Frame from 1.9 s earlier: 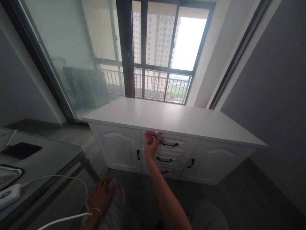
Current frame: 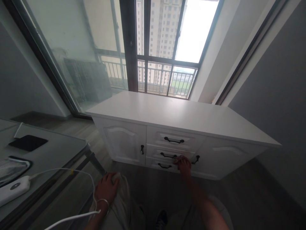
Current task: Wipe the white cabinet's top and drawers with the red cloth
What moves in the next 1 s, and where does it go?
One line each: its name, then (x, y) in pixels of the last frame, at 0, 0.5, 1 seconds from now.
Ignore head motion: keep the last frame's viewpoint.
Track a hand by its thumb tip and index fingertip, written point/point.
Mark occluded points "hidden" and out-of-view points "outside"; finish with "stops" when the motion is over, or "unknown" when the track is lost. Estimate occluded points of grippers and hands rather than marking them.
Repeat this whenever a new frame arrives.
red cloth: (179, 160) (193, 137) (178, 119)
left hand: (116, 178)/(115, 174) (122, 175)/(122, 171) (118, 177)/(118, 174)
right hand: (180, 166)/(176, 162) (191, 143)/(185, 137) (176, 128)/(177, 117)

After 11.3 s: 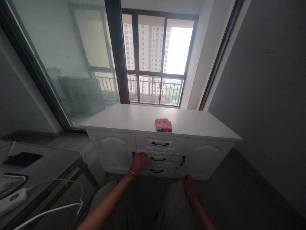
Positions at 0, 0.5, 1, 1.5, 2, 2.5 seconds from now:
white drawer with black handle: (160, 143) (160, 143) (160, 143) (160, 143) (159, 147) (159, 163)
left hand: (145, 160)/(147, 156) (164, 149)/(163, 146) (164, 150)/(162, 146) (164, 150)/(162, 146) (162, 152)/(163, 151) (162, 173)/(164, 169)
right hand: (185, 177)/(183, 180) (174, 177)/(172, 181) (164, 176)/(161, 180) (174, 175)/(172, 179) (180, 176)/(180, 185) (194, 178)/(198, 190)

